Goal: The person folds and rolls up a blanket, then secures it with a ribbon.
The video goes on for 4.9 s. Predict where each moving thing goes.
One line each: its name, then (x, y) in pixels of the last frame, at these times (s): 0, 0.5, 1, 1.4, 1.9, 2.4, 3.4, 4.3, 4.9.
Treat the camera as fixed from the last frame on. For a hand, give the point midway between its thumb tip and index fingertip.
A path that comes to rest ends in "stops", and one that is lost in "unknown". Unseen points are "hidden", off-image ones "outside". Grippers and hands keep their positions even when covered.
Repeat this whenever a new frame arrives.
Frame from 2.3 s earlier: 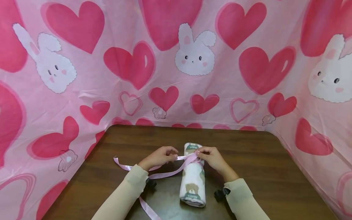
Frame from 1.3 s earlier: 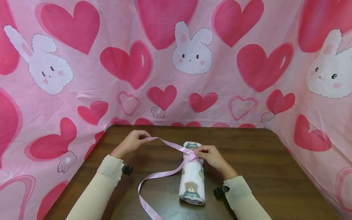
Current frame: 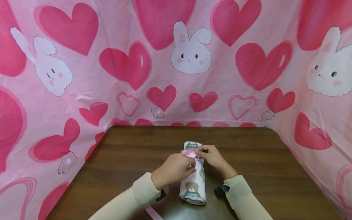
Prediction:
left hand: (195, 171) (193, 187) (177, 198) (191, 195) (213, 202) (190, 158) stops
right hand: (195, 154) (195, 154) (195, 154) (196, 154) (196, 155) (196, 154) (194, 153) (200, 156) (197, 172)

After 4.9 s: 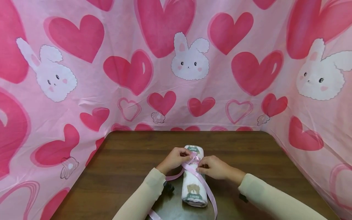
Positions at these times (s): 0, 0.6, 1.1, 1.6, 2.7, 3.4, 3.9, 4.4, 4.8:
right hand: (197, 173) (199, 173) (212, 171) (210, 174) (200, 167) (199, 164) (195, 160) stops

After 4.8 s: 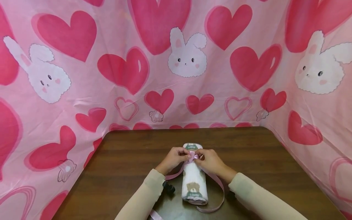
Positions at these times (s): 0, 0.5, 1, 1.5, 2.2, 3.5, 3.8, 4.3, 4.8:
left hand: (191, 158) (192, 158) (190, 158) (187, 159) (185, 154) (179, 158) (177, 160) (176, 163) (177, 164)
right hand: (195, 159) (196, 154) (198, 150) (201, 153) (203, 153) (209, 153) stops

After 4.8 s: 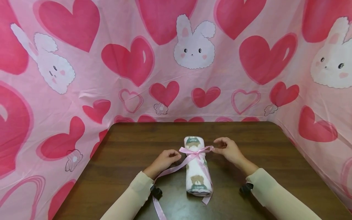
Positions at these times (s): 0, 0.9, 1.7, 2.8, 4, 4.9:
rolled white teddy bear blanket: (197, 166) (197, 166) (197, 166) (196, 167) (192, 157) (192, 158)
pink satin ribbon: (196, 153) (197, 154) (196, 154) (196, 153) (192, 146) (192, 146)
left hand: (181, 159) (182, 169) (183, 164) (188, 152) (188, 149) (167, 146)
right hand: (213, 149) (212, 169) (218, 163) (205, 153) (200, 151) (217, 142)

